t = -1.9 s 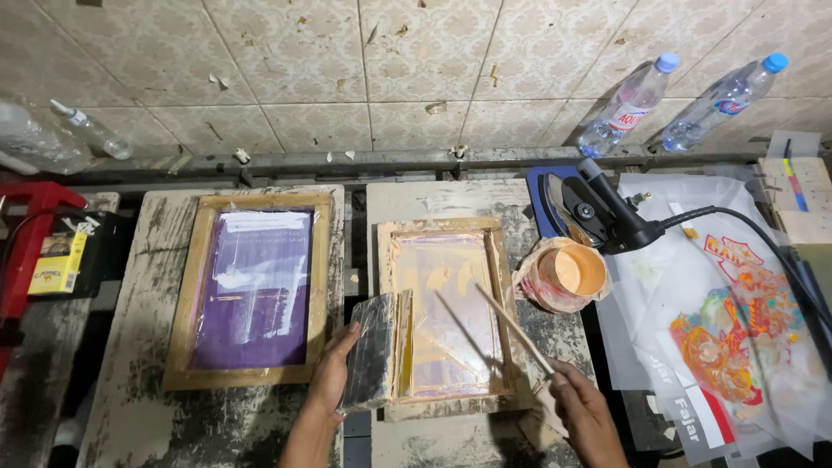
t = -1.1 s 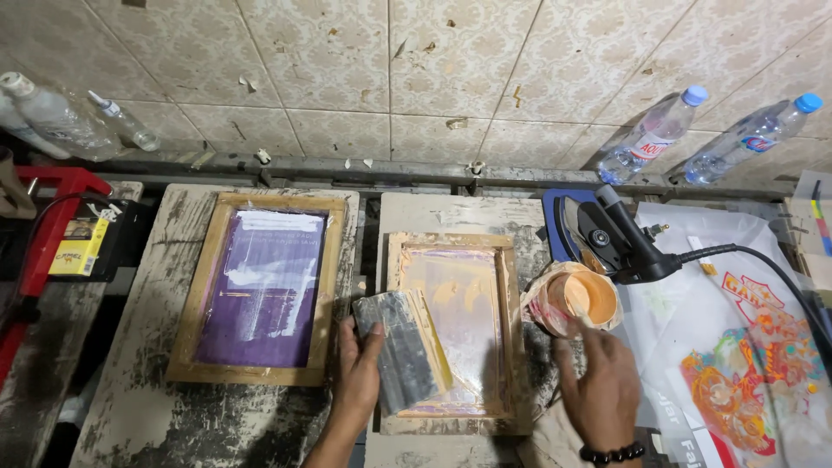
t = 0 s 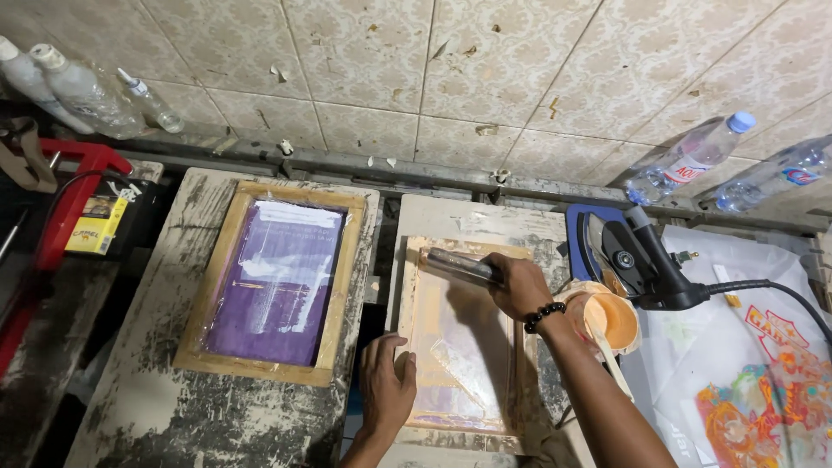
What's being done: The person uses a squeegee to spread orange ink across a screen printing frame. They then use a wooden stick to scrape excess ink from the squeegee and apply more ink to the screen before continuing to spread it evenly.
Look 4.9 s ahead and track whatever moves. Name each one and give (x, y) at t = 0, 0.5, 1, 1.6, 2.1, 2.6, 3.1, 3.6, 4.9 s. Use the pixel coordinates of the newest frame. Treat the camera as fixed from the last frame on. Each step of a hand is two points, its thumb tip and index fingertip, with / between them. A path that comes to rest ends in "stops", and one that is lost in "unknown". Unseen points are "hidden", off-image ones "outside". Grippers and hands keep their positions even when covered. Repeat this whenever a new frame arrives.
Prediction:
dark-handled squeegee: (463, 268) (459, 262) (451, 280) (449, 320) (453, 353) (475, 368) (471, 296) (466, 326) (464, 317)
right hand: (497, 281)/(482, 268) (483, 271)/(473, 256) (466, 281)/(445, 260) (468, 315)/(454, 311) (465, 348)/(448, 340) (487, 354)/(466, 351) (490, 294)/(472, 279) (478, 321)/(468, 310) (455, 337)/(459, 315)

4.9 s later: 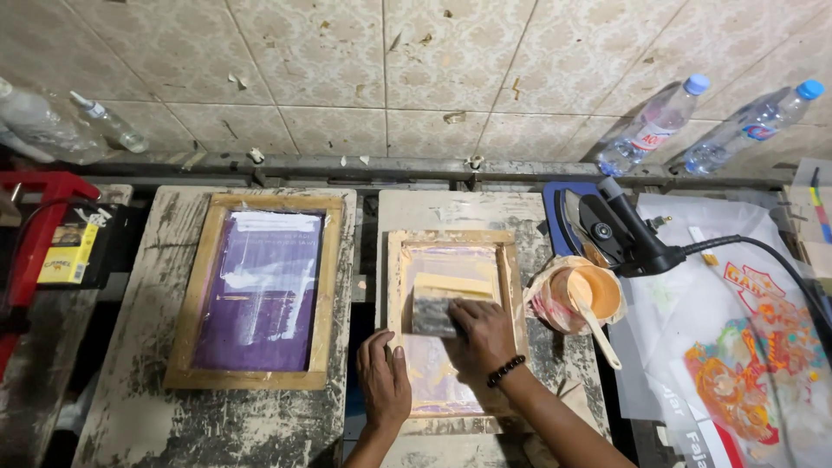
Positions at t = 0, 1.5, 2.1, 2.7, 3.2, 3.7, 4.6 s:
dark-handled squeegee: (451, 307) (447, 294) (446, 281) (452, 292) (456, 279) (448, 321) (454, 311)
right hand: (444, 327)/(445, 305) (457, 299)/(449, 284) (463, 279)/(449, 268) (466, 286)/(455, 280) (472, 269)/(465, 268) (465, 309)/(457, 315) (466, 304)/(457, 300)

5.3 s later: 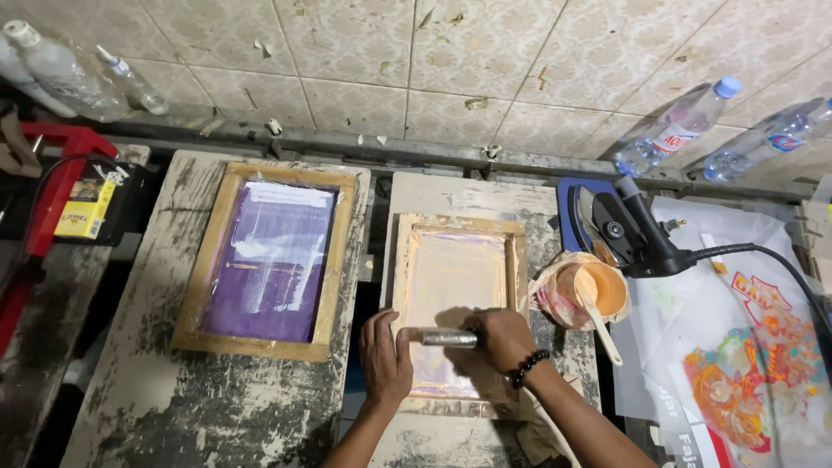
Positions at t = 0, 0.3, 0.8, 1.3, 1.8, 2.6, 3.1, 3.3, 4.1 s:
dark-handled squeegee: (452, 338) (452, 283) (455, 255) (453, 322) (462, 323) (448, 350) (453, 311) (453, 311) (452, 336)
right hand: (465, 337)/(463, 331) (462, 290)/(453, 275) (472, 250)/(464, 247) (471, 321)/(472, 321) (474, 319)/(465, 312) (457, 344)/(459, 345) (462, 322)/(451, 305) (468, 305)/(461, 299) (466, 331)/(466, 330)

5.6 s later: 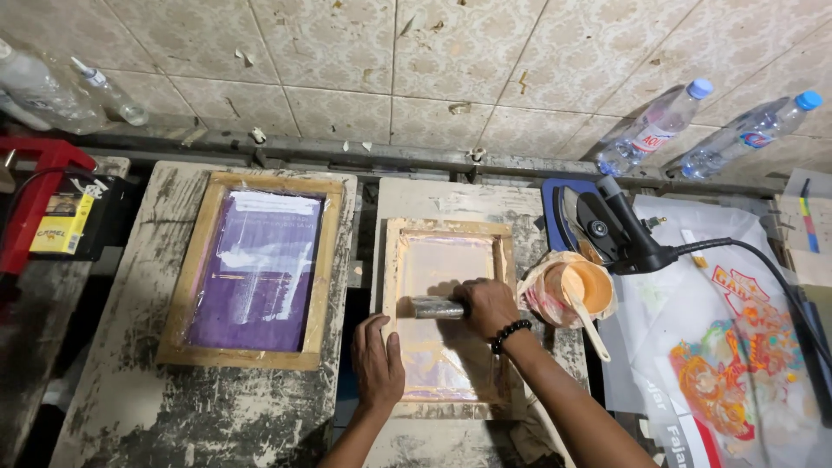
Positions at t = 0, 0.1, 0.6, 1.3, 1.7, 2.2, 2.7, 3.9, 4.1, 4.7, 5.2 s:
dark-handled squeegee: (445, 308) (441, 329) (441, 280) (439, 290) (442, 337) (460, 266) (458, 323) (422, 328) (427, 312) (488, 304) (454, 328)
left hand: (390, 334)/(389, 318) (388, 336)/(388, 320) (388, 337)/(388, 321) (390, 336)/(388, 317) (386, 336)/(386, 318) (389, 336)/(387, 318) (385, 337)/(388, 320) (380, 338)/(385, 318) (375, 338)/(381, 317) (442, 381)/(447, 388) (422, 340)/(389, 338)
right hand: (464, 299)/(454, 297) (459, 320)/(453, 322) (449, 278)/(443, 270) (457, 283)/(445, 279) (457, 332)/(452, 332) (476, 259)/(472, 263) (481, 326)/(480, 322) (419, 361)/(431, 346) (420, 330)/(432, 325) (500, 303)/(508, 296) (451, 366)/(458, 376)

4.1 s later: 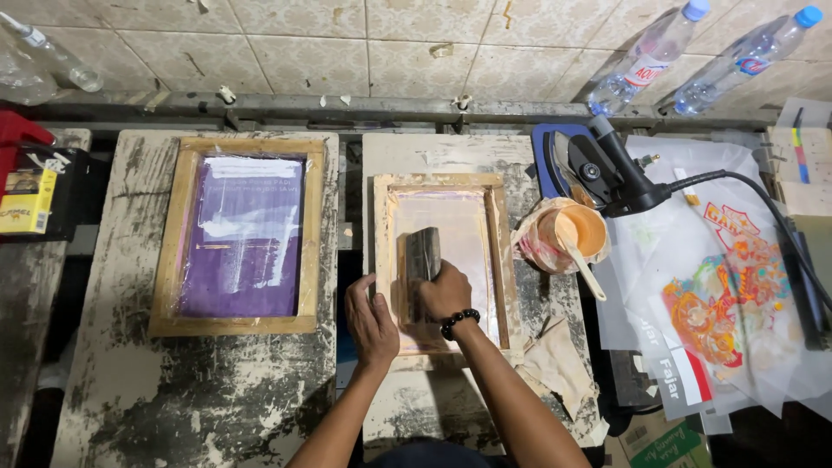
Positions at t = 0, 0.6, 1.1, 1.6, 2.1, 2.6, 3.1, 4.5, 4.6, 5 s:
dark-handled squeegee: (421, 266) (482, 252) (449, 279) (424, 293) (414, 287) (417, 304) (411, 311) (407, 313) stops
flat wooden ink stick: (578, 257) (578, 257) (578, 257) (578, 257) (580, 255) (600, 268) (508, 300) (512, 302) stops
left hand: (370, 293)/(375, 273) (440, 331)/(446, 337) (418, 292)/(385, 294) (392, 263)/(385, 248) (386, 257)/(394, 253) (396, 257)/(379, 238) (402, 256)/(392, 234) (399, 259)/(385, 237) stops
right hand: (416, 284)/(428, 279) (495, 249)/(503, 243) (448, 315)/(456, 325) (615, 285)/(636, 285) (583, 278)/(601, 275) (626, 312)/(615, 295) (545, 330)/(529, 315) (554, 328)/(538, 318) (554, 330)/(536, 319) (562, 329)/(545, 318)

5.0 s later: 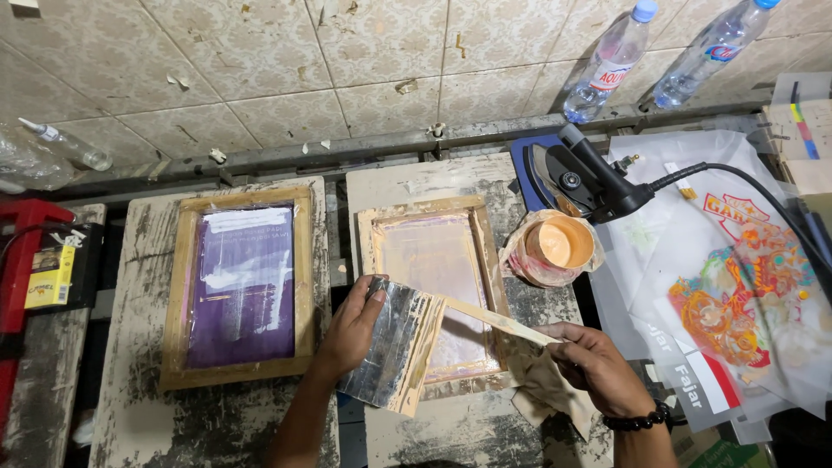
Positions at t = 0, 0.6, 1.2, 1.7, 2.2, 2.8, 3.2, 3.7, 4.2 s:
flat wooden ink stick: (502, 322) (506, 320) (508, 322) (507, 322) (508, 323) (506, 327) (505, 330) (502, 337) (495, 356)
right hand: (552, 345)/(535, 336) (560, 344)/(539, 331) (554, 348)/(541, 326) (554, 344)/(538, 326) (554, 346)/(536, 328) (547, 352)/(528, 334) (546, 353)/(525, 337) (545, 359)/(521, 344) (542, 375)/(516, 363)

